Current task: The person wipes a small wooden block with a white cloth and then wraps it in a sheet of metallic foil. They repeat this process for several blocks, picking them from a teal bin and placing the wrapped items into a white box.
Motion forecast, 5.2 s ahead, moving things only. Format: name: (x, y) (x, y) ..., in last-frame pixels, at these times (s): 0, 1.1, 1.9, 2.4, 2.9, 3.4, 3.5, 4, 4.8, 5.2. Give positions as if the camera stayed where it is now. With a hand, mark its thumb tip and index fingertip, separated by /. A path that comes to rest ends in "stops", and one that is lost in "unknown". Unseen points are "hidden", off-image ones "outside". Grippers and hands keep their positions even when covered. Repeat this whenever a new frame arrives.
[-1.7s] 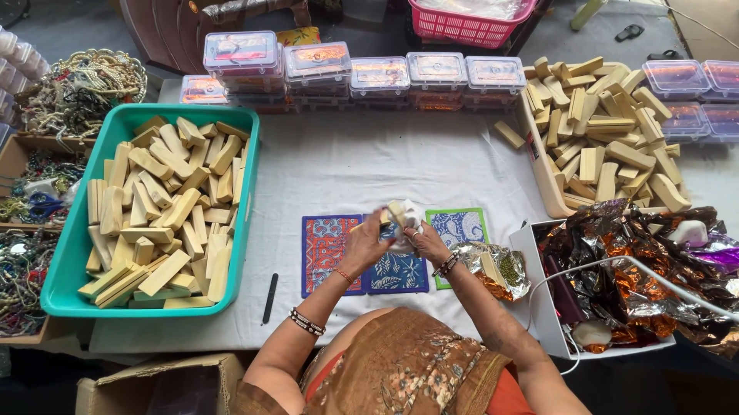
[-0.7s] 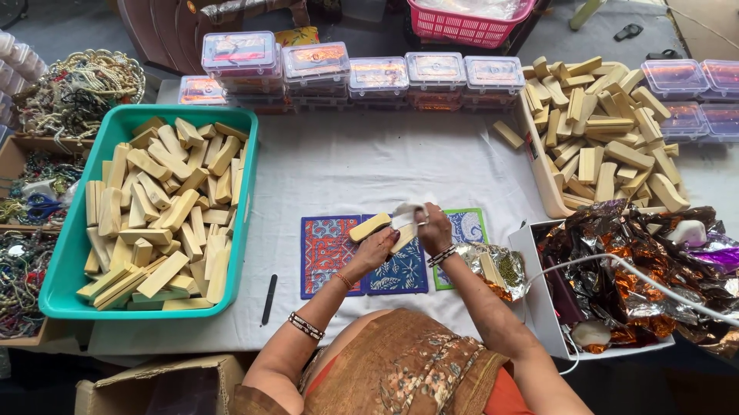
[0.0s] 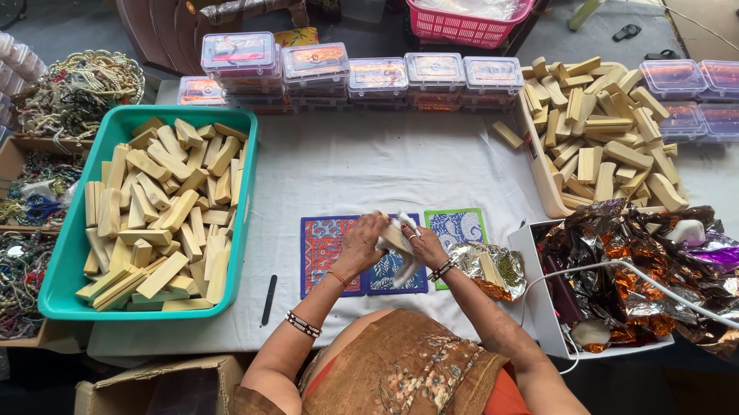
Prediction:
white cloth: (408, 248) (419, 203) (418, 212) (396, 204) (406, 231) (414, 225) (422, 217) (413, 200) (402, 227) (395, 210)
small pale wooden block: (396, 237) (402, 232) (402, 233) (398, 220) (394, 208) (400, 233) (395, 226) (403, 241) (388, 227) (392, 221)
left hand: (388, 247)/(383, 217) (389, 228)/(398, 246) (397, 241)/(393, 238) (389, 222)/(389, 222) (393, 230)/(388, 232) (395, 247)/(386, 226) (394, 242)/(381, 228) (400, 231)/(406, 237) (380, 216)/(369, 200) (375, 216)/(376, 213)
right hand: (403, 226)/(404, 233) (429, 201)/(418, 216) (415, 214)/(421, 219) (397, 215)/(400, 199) (400, 220)/(393, 225) (416, 212)/(415, 226) (427, 207)/(423, 215) (416, 204)/(415, 194) (401, 225)/(401, 228) (397, 230)/(405, 215)

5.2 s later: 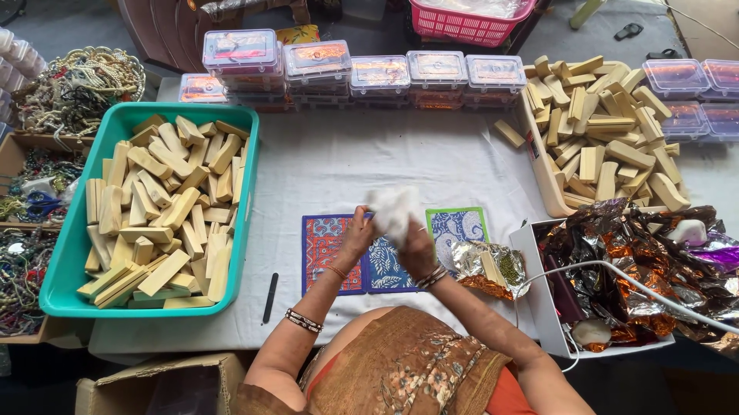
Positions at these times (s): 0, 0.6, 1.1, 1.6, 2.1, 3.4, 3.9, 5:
white cloth: (396, 211) (420, 226) (412, 220) (406, 226) (394, 234) (392, 197) (401, 226) (416, 227)
small pale wooden block: (392, 222) (397, 214) (400, 241) (397, 244) hidden (395, 226) (391, 212) (415, 256)
left hand: (376, 216)/(376, 213) (378, 213)/(373, 209) (444, 377)/(418, 294) outside (416, 253)/(410, 224) (391, 222)/(392, 220) (388, 228)/(382, 227) (410, 257)/(406, 252)
right hand: (397, 230)/(406, 215) (431, 203)/(412, 208) (405, 242)/(418, 237) (407, 249)/(410, 240) (394, 258)/(395, 240) (404, 192)/(402, 188) (393, 223)/(386, 221) (418, 226)/(415, 215)

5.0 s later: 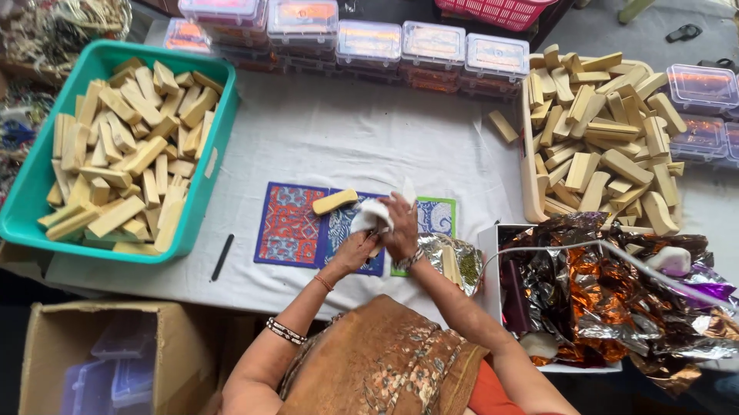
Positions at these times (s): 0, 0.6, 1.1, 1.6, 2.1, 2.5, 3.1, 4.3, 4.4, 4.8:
white cloth: (375, 216) (368, 222) (376, 219) (371, 240) (398, 201) (385, 214) (408, 223) (404, 248) stops
small pale wooden block: (376, 244) (365, 224) (355, 207) (344, 220) (339, 203) (353, 230) (339, 193) (330, 198) stops
left hand: (377, 244)/(376, 238) (371, 245)/(369, 227) (342, 211)/(344, 203) (325, 232)/(339, 205) (330, 214)/(325, 203) (345, 230)/(344, 233) (330, 207)/(325, 189) (321, 211)/(317, 196) stops
right hand: (377, 215)/(378, 203) (357, 235)/(357, 219) (375, 204)/(361, 212) (354, 227)/(356, 222) (377, 208)/(384, 203) (371, 218)/(378, 223) (370, 223)/(381, 220) (395, 114)/(394, 114) (395, 116)/(395, 116) (368, 143)/(376, 149)

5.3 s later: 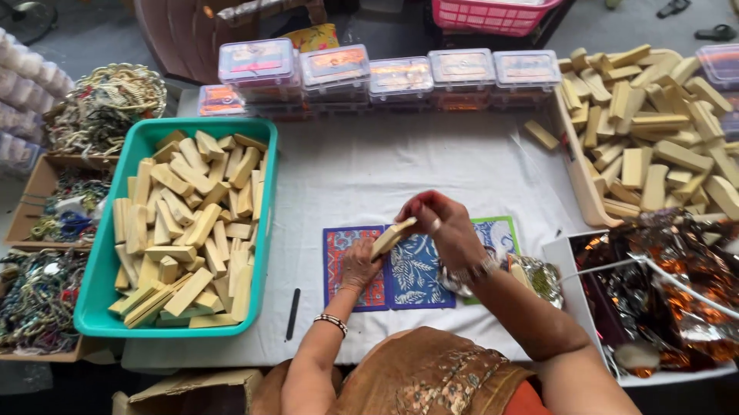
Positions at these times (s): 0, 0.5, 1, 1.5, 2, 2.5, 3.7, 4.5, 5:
small pale wooden block: (387, 239) (381, 253) (387, 239) (394, 208) (398, 206) (398, 204) (416, 220) (404, 269) (420, 270)
small pale wooden block: (400, 232) (400, 258) (424, 254) (434, 220) (441, 231) (452, 205) (430, 241) (409, 266) (423, 264)
left hand: (387, 254)/(374, 242) (389, 268)/(374, 256) (379, 240)/(387, 242) (382, 213)/(391, 202) (384, 210)/(395, 202) (390, 210)/(395, 200) (427, 239)/(419, 217) (393, 265)/(401, 262) (396, 264)/(398, 265)
right hand: (416, 203)/(407, 212) (416, 242)/(415, 228) (430, 260)/(434, 244) (440, 228)/(435, 216) (454, 215)/(454, 202) (458, 209)/(468, 198) (441, 217)/(444, 205) (411, 273)/(406, 254) (427, 265)/(424, 254)

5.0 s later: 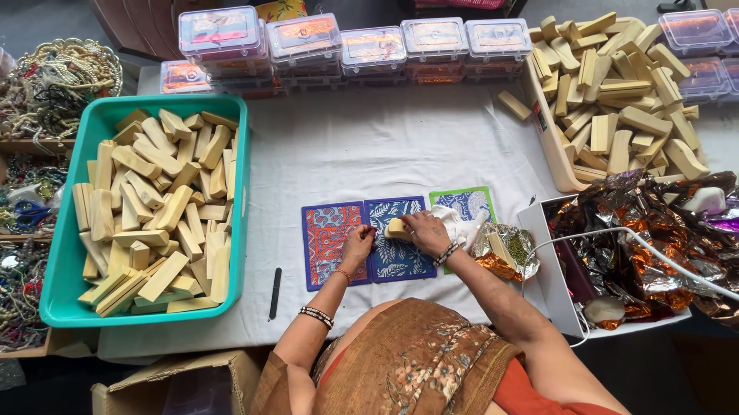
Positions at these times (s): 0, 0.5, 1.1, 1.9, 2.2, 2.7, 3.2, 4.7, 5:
silver and copper foil sheet: hidden hidden hidden hidden hidden hidden hidden (657, 209) (689, 176)
left hand: (374, 230)/(377, 231) (394, 252)/(387, 226) (380, 240)/(379, 214) (381, 226)/(371, 206) (382, 227)/(373, 207) (383, 228)/(376, 210) stops
right hand: (404, 227)/(401, 218) (398, 252)/(397, 227) (393, 237)/(393, 207) (617, 189)/(615, 186) (643, 220)/(650, 222) (640, 229)/(641, 230) (623, 220)/(625, 222) (666, 202)/(662, 210) (722, 198)/(713, 197)

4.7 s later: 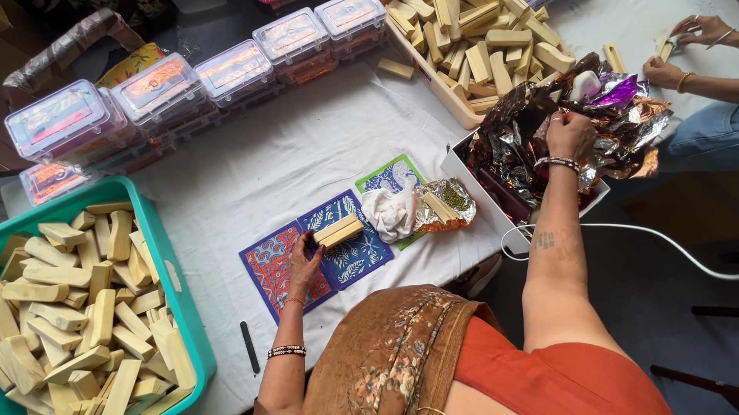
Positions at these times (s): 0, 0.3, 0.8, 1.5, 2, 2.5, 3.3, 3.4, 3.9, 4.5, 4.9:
small pale wooden block: (341, 234) (341, 234) (341, 234) (324, 247) (328, 238) (348, 204) (321, 243) (322, 242) (318, 239) (322, 246) (323, 248)
small pale wooden block: (336, 227) (336, 227) (336, 227) (320, 239) (325, 231) (351, 199) (319, 234) (319, 233) (316, 232) (319, 239) (319, 240)
silver and copper foil sheet: (552, 124) (563, 86) (415, 117) (286, 202) (270, 209) (267, 219) (282, 219) (283, 221) (307, 216) stops
left hand: (324, 246)/(312, 230) (324, 246)/(312, 230) (318, 226)/(307, 215) (265, 219)/(266, 210) (276, 233)/(232, 230) (326, 226)/(301, 211) (308, 253)/(303, 255) (300, 251)/(301, 262) (317, 260)/(285, 227) (330, 265)/(312, 243) (321, 261)/(319, 254)
right hand: (557, 115)/(556, 123) (595, 95)/(588, 98) (417, 151)/(411, 143) (329, 239)/(329, 231) (341, 246)/(327, 222) (347, 210)/(352, 193) (332, 250)/(322, 227) (332, 251)/(322, 228) (329, 246)/(319, 223) (335, 250)/(312, 233) (332, 252)/(313, 233)

